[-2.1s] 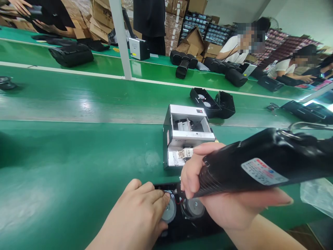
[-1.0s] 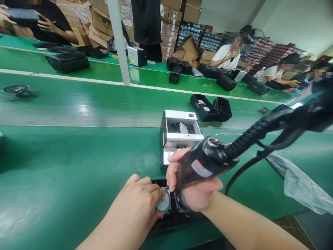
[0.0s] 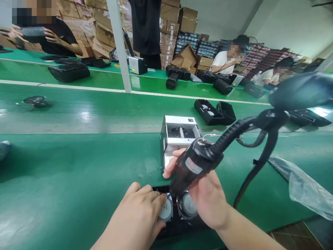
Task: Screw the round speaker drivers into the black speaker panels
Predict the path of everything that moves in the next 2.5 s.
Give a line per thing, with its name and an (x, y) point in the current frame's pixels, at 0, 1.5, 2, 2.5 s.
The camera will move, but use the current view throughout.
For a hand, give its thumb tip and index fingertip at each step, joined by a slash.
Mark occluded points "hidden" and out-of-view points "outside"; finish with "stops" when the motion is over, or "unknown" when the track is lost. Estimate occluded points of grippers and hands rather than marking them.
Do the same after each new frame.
black electric screwdriver: (193, 167) (218, 169) (291, 175) (292, 135)
black speaker panel with two fitted drivers: (177, 215) (177, 215) (184, 211) (183, 208)
left hand: (159, 221)/(165, 209) (159, 221)/(166, 209) (164, 204)/(166, 204) (171, 200)/(172, 206)
right hand: (201, 177)/(176, 156) (252, 165)/(186, 160) outside/(264, 148) outside/(271, 119)

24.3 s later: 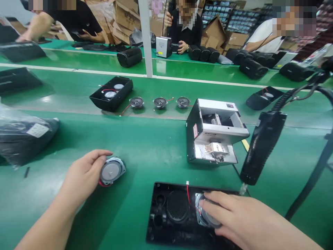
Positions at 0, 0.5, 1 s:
round speaker driver: (209, 210) (206, 209) (203, 206)
round speaker driver: (111, 170) (108, 176) (107, 175)
left hand: (106, 156)/(110, 156) (111, 177)/(109, 161) (84, 186)/(114, 170)
right hand: (219, 224)/(199, 205) (229, 222)/(202, 208) (226, 221)/(203, 215)

